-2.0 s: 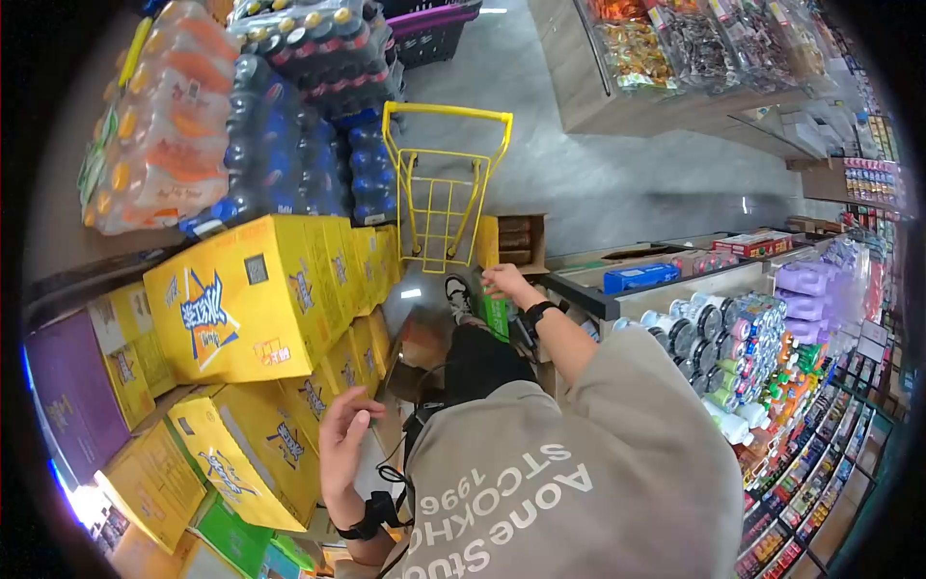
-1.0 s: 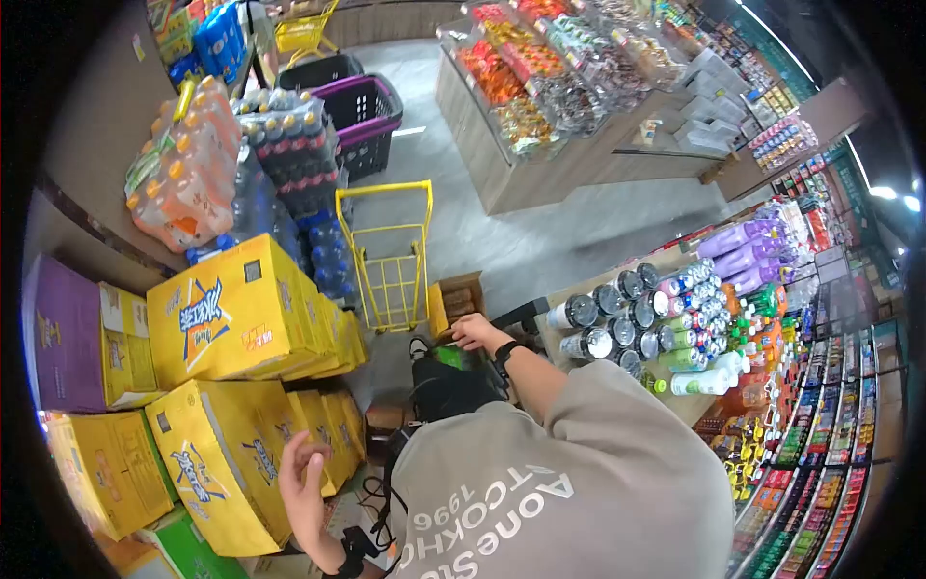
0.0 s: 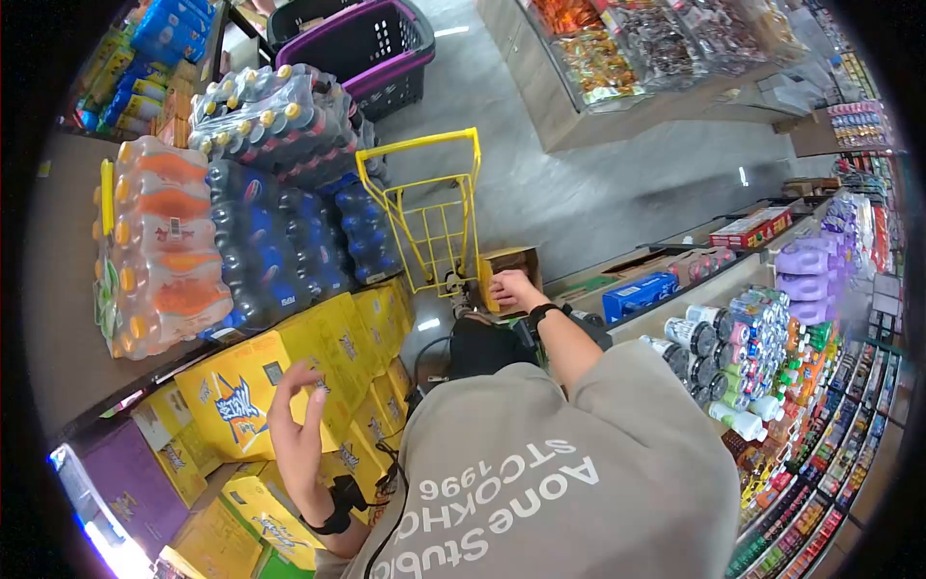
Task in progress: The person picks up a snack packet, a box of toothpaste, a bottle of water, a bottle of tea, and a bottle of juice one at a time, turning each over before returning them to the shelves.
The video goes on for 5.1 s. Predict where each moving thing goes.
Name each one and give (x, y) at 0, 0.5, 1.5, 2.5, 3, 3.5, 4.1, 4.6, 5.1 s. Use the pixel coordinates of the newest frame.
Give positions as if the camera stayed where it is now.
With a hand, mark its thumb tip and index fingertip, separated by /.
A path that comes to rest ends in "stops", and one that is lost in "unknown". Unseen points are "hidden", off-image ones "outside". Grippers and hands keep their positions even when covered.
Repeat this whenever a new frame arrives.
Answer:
left hand: (321, 395)/(307, 370) (283, 392)/(271, 377) (275, 386)/(263, 371) (327, 184)/(327, 180) (395, 93)/(402, 89) outside outside outside outside
right hand: (492, 277)/(491, 281) (464, 250)/(465, 252) (486, 227)/(488, 229) (547, 186)/(545, 194) (570, 178)/(567, 183) (613, 194)/(608, 199) (636, 189)/(630, 191) (615, 183)/(609, 187) (717, 22)/(710, 24)

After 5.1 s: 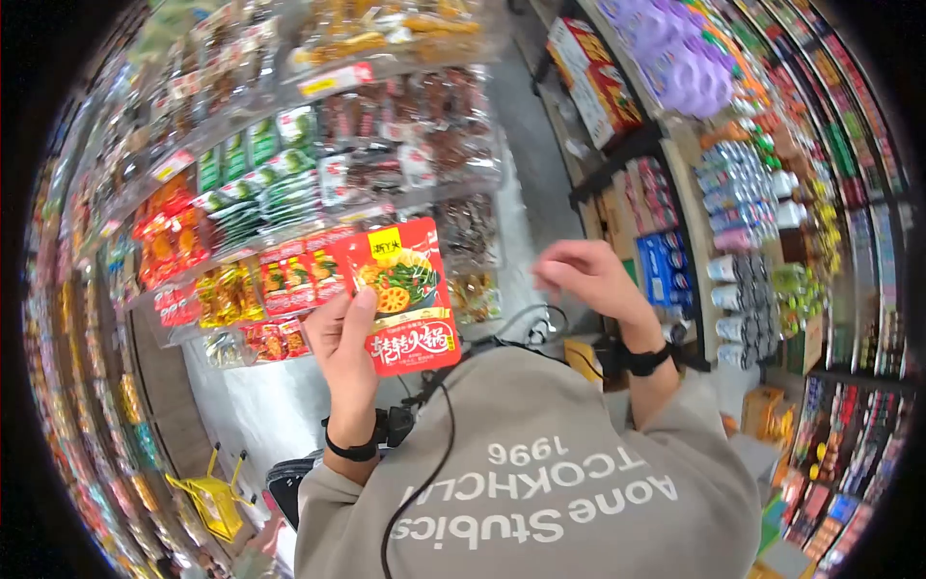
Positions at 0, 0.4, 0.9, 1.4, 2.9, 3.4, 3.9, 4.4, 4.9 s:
red hot pot snack packet: (401, 297) (575, 315) (622, 317) (625, 325) (492, 313) (333, 264) (334, 262) (342, 260) (342, 260)
left hand: (362, 297)/(372, 303) (532, 303)/(542, 299) (571, 307)/(582, 300) (580, 318)/(592, 313) (468, 307)/(472, 310) (335, 275)/(329, 287) (339, 267)/(335, 268) (356, 278)/(328, 280) (513, 277)/(500, 277)
right hand: (546, 268)/(540, 273) (587, 293)/(558, 292) (628, 293)/(602, 297) (633, 299)/(605, 306) (604, 313)/(583, 293) (574, 277)/(560, 274) (586, 286)/(573, 289) (678, 265)/(669, 267) (676, 239)/(668, 244)

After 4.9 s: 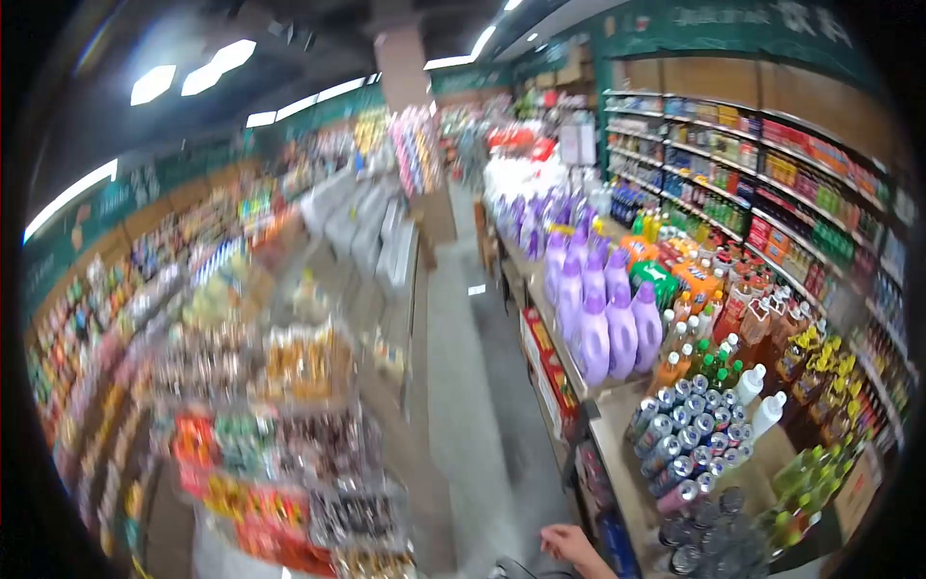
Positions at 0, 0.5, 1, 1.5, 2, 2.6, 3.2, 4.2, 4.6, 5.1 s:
left hand: (407, 557)/(402, 555) (456, 540)/(456, 548) (460, 494)/(463, 499) (438, 415)/(443, 420) (418, 372)/(423, 374) (390, 310)/(394, 314) (401, 299)/(405, 303) (389, 229)/(388, 231) (371, 212)/(362, 210) (366, 208)/(356, 207)
right hand: (544, 532)/(539, 537) (504, 466)/(502, 474) (493, 358)/(489, 365) (469, 286)/(467, 291) (456, 256)/(455, 261) (425, 238)/(425, 243) (422, 232)/(421, 236) (450, 205)/(449, 209) (435, 197)/(435, 200) (433, 197)/(433, 200)

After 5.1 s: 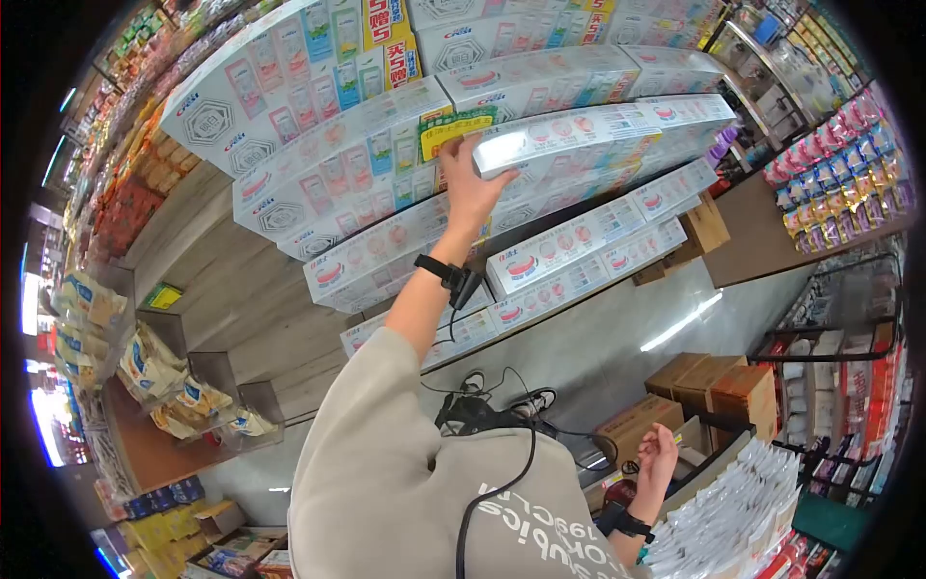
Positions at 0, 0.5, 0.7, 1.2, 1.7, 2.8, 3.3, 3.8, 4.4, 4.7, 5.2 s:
long white Crest toothpaste box: (564, 156) (565, 156) (566, 156) (556, 151) (568, 247) (574, 362) (572, 371) (581, 381) (593, 388) (599, 408) (583, 384)
left hand: (514, 170)/(478, 133) (519, 184)/(473, 140) (522, 187)/(468, 142) (516, 181)/(458, 131) (417, 236)/(424, 196) (464, 278)/(497, 261) (454, 286)/(476, 263) (442, 303)/(462, 277) (426, 296)/(444, 272) (445, 327)/(464, 294) (429, 291)/(462, 278)
right hand: (666, 424)/(657, 422) (649, 412)/(640, 411) (649, 416)/(640, 416) (644, 423)/(635, 422) (652, 419)/(655, 401) (712, 440)/(708, 419) (715, 438)/(711, 416) (728, 452)/(724, 431) (739, 456)/(733, 436) (743, 456)/(739, 435) (731, 447)/(726, 424)

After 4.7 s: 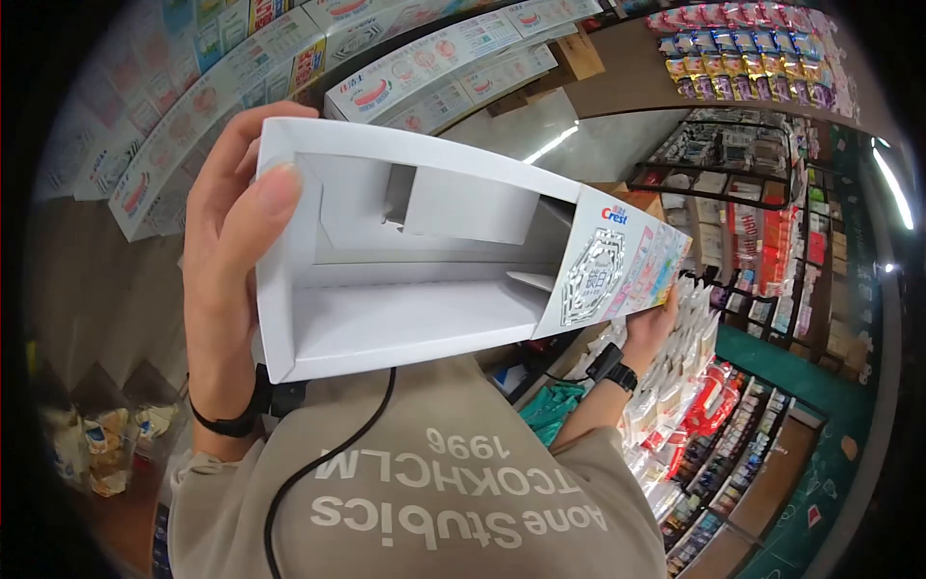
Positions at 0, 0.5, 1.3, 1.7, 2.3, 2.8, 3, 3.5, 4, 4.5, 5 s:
long white Crest toothpaste box: (506, 249) (473, 221) (438, 199) (442, 202) (444, 207) (445, 221) (449, 222) (456, 229) (447, 212) (465, 148) (447, 122)
left hand: (284, 170)/(310, 114) (249, 134)/(302, 106) (245, 112)/(307, 90) (259, 115)/(311, 96) (234, 121)/(303, 94) (217, 134)/(294, 95) (241, 134)/(299, 92) (278, 141)/(293, 87) (240, 130)/(311, 100) (319, 46)/(349, 44) (385, 52)/(340, 43)
right hand: (675, 287)/(664, 265) (682, 282)/(668, 256) (637, 287)/(629, 259) (639, 288)/(632, 262) (645, 302)/(638, 269) (648, 318)/(647, 287) (649, 325)/(651, 290) (647, 326)/(670, 297) (622, 302)/(619, 276) (638, 204)/(625, 183) (615, 120)/(599, 108)

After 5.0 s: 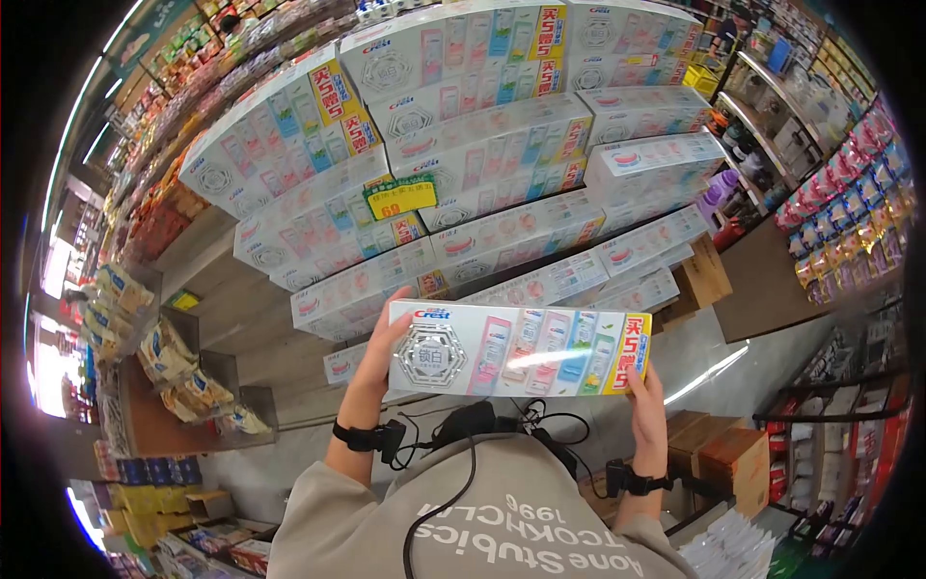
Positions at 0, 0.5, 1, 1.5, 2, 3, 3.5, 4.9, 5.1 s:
long white Crest toothpaste box: (521, 350) (493, 298) (504, 261) (505, 240) (518, 234) (519, 222) stops
left hand: (408, 314)/(411, 292) (394, 314)/(364, 266) (418, 308)/(373, 242) (429, 272)/(397, 223) (441, 262)/(404, 210) (444, 256)/(408, 202) (409, 267)/(401, 242) (545, 298)/(546, 293) (629, 312)/(627, 307)
right hand: (630, 368)/(626, 354) (594, 294)/(599, 273) (592, 258)/(603, 234) (583, 217)/(593, 197) (577, 232)/(599, 216) (554, 300)/(562, 275) (546, 305)/(555, 273) (637, 415)/(635, 414) (657, 400)/(655, 397)

